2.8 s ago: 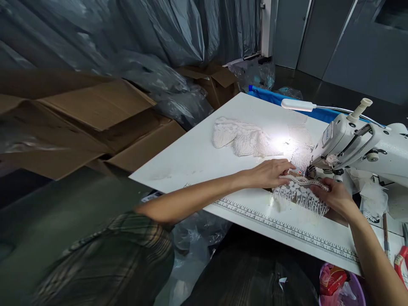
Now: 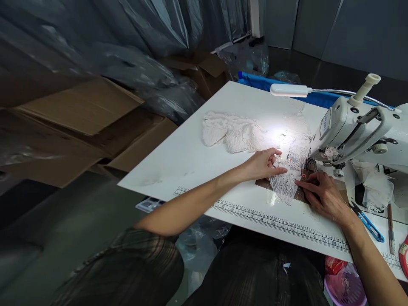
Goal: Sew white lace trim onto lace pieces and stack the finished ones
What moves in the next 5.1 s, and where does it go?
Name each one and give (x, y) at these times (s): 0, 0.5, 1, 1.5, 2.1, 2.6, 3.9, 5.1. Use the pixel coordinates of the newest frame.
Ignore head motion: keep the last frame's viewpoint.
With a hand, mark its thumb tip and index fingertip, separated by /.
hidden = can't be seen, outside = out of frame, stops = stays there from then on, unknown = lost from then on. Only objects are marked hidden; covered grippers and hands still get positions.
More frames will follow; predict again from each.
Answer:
white lace piece: (286, 182) (285, 181) (289, 186) (292, 186) (296, 183) (297, 181) (299, 177) (302, 170)
left hand: (288, 171)/(282, 156) (284, 167)/(282, 154) (296, 182)/(296, 173) (296, 184)/(295, 173) (299, 182)/(303, 171) (299, 183)/(303, 172) (300, 179)/(302, 173) (299, 181)/(298, 178)
right hand: (306, 189)/(293, 181) (305, 189)/(294, 181) (304, 189)/(294, 180) (306, 189)/(296, 180) (308, 187)/(298, 180) (308, 186)/(298, 179) (309, 183)/(302, 173) (317, 180)/(310, 175)

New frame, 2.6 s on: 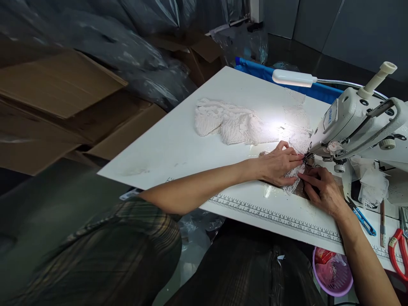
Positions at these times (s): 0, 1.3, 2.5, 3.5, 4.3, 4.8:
white lace piece: (295, 176) (296, 172) (300, 166) (300, 163) (300, 162) (300, 155)
left hand: (296, 178)/(300, 168) (297, 174)/(300, 168) (297, 176)/(295, 173) (297, 173)/(293, 176) (298, 174)/(293, 177) (294, 185)/(288, 180)
right hand: (306, 181)/(296, 174) (306, 179)/(299, 168) (314, 176)/(307, 171) (304, 185)/(294, 179) (309, 179)/(300, 168) (309, 181)/(298, 171)

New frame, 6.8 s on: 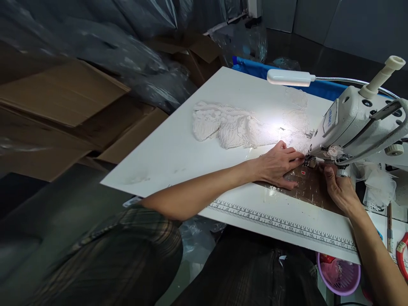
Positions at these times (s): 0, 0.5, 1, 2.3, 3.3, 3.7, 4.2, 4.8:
white lace piece: (264, 135) (264, 135) (266, 127) (291, 185) (285, 188) (287, 184) (288, 183) (283, 181)
left hand: (297, 184)/(304, 164) (299, 173)/(304, 153) (290, 146)/(290, 134) (288, 173)/(280, 170) (290, 179)/(289, 162) (290, 174)/(290, 156) (288, 173)/(287, 157) (283, 175)/(285, 158)
right hand: (326, 164)/(318, 165) (316, 177)/(312, 172) (313, 180)/(310, 173) (308, 180)/(309, 179) (305, 177)/(299, 169) (306, 178)/(298, 167) (307, 180)/(299, 169) (307, 183)/(296, 172)

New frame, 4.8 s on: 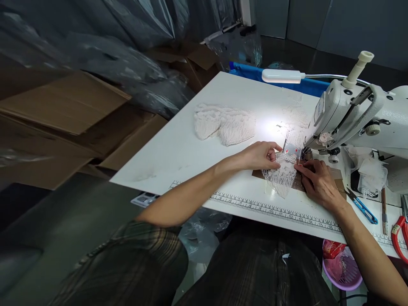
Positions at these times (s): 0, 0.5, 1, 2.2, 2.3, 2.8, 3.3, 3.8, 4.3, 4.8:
left hand: (280, 167)/(282, 153) (280, 165)/(281, 151) (279, 162)/(280, 151) (277, 163)/(279, 152) (276, 163)/(279, 152) (291, 171)/(291, 165) (284, 157)/(285, 154) (291, 164)/(285, 164) (294, 176)/(304, 149) (296, 169)/(302, 148)
right hand: (304, 175)/(293, 165) (305, 177)/(292, 170) (301, 180)/(289, 174) (302, 180)/(290, 173) (301, 180)/(289, 174) (301, 179)/(289, 171) (302, 179)/(290, 172) (303, 175)/(297, 160) (297, 166)/(297, 152) (296, 168)/(297, 152)

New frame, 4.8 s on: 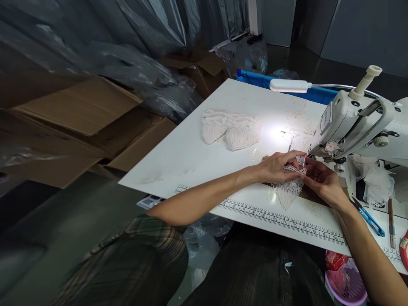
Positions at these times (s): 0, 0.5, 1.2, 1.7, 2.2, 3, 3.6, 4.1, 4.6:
white lace piece: (288, 188) (289, 188) (289, 188) (288, 182) (290, 183) (294, 186) (294, 180) stops
left hand: (300, 176)/(306, 155) (302, 178)/(307, 155) (301, 176)/(307, 154) (298, 164)/(299, 149) (297, 160)/(300, 157) (298, 178)/(299, 169) (298, 176)/(303, 165) stops
right hand: (300, 175)/(302, 159) (302, 172)/(305, 160) (303, 172)/(305, 160) (304, 175)/(298, 168) (307, 189)/(295, 178) (309, 185)/(296, 178) (308, 184)/(298, 173) stops

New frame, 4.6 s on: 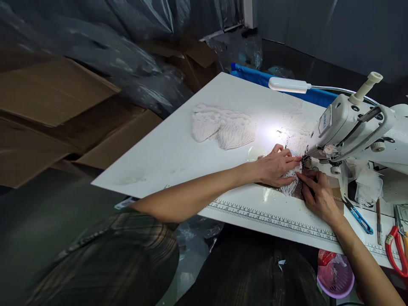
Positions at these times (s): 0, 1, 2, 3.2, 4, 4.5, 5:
left hand: (294, 179)/(298, 168) (295, 178)/(298, 169) (297, 171)/(300, 158) (295, 181)/(296, 180) (296, 179)/(295, 182) (291, 174)/(299, 179) (293, 180)/(294, 183)
right hand: (304, 184)/(295, 173) (304, 184)/(295, 174) (309, 180)/(303, 166) (307, 188)/(298, 180) (308, 178)/(297, 170) (307, 179)/(298, 170) (310, 176)/(302, 166)

